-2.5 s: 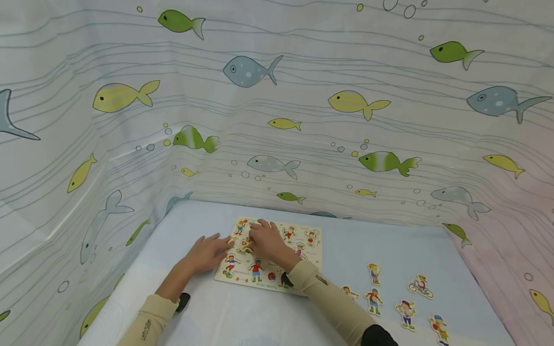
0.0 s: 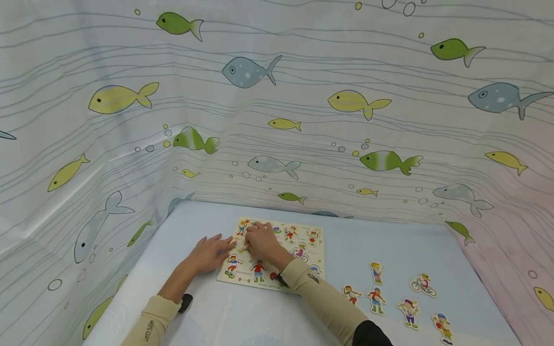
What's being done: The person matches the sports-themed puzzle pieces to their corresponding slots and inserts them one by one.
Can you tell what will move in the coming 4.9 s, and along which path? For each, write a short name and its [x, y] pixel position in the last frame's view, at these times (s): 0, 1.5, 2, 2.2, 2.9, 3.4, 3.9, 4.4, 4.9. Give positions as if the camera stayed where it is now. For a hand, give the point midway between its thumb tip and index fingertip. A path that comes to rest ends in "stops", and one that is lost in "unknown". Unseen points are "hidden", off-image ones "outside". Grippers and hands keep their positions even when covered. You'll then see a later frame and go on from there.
right hand: [241, 247] [270, 248] [286, 251] [291, 252] [311, 256] [323, 260] [339, 264] [353, 266] [363, 269]

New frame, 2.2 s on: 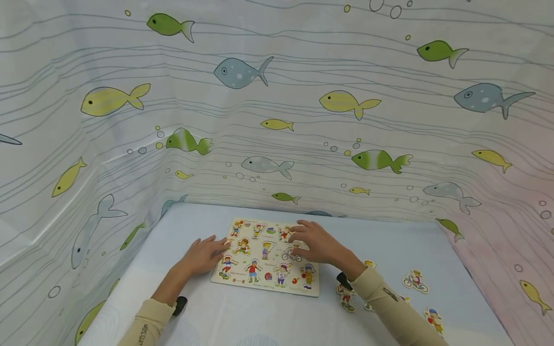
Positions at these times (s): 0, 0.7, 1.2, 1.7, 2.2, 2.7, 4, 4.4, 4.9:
right hand: [285, 251] [305, 255] [317, 259] [332, 262] [346, 264] [357, 267] [366, 273] [366, 273] [362, 270]

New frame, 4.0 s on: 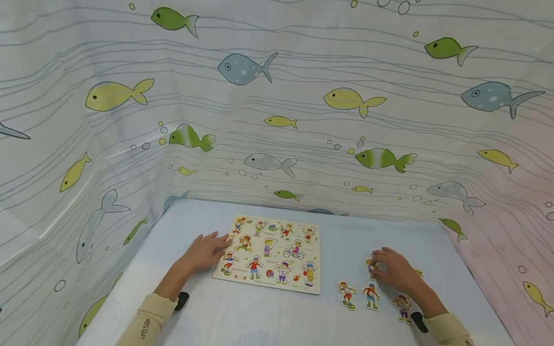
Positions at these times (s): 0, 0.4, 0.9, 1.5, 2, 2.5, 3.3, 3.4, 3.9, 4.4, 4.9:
blond child in purple puzzle piece: [372, 268] [372, 268] [367, 267] [359, 263] [345, 257] [328, 251] [312, 245] [310, 245] [301, 243] [293, 243] [283, 244]
right hand: [368, 272] [368, 272] [364, 269] [354, 267] [340, 262] [323, 255] [306, 249] [305, 248] [297, 247] [288, 247] [277, 246]

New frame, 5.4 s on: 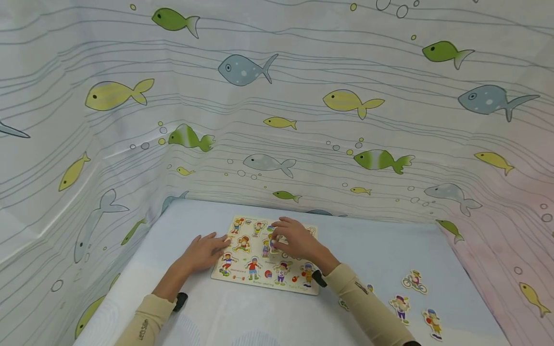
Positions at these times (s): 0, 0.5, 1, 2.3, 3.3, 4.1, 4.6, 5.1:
right hand: [267, 244] [263, 245] [261, 247] [260, 249] [262, 245] [283, 252] [291, 256] [308, 255]

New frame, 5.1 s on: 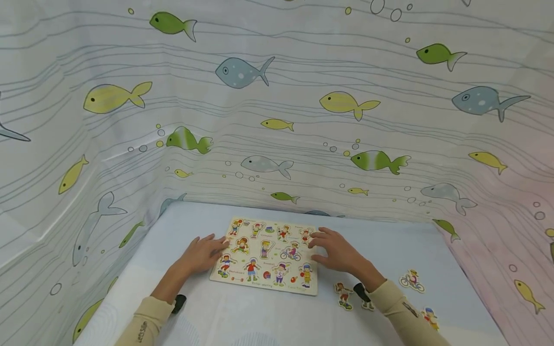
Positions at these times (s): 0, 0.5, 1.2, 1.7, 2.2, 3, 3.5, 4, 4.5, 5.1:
right hand: [306, 255] [322, 258] [345, 261] [360, 260] [375, 265] [395, 276] [404, 282] stops

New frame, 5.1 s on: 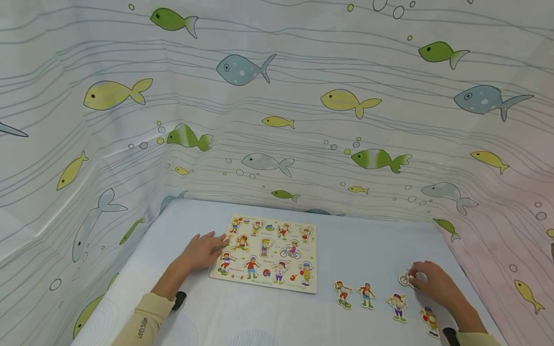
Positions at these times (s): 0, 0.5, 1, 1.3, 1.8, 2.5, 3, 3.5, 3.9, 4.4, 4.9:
cyclist puzzle piece: [411, 278] [405, 272] [398, 266] [390, 262] [375, 256] [355, 255] [344, 254] [332, 252] [321, 251] [310, 250] [301, 250]
right hand: [406, 281] [401, 275] [393, 270] [387, 265] [371, 259] [350, 258] [339, 256] [325, 253] [315, 252] [305, 251] [297, 250]

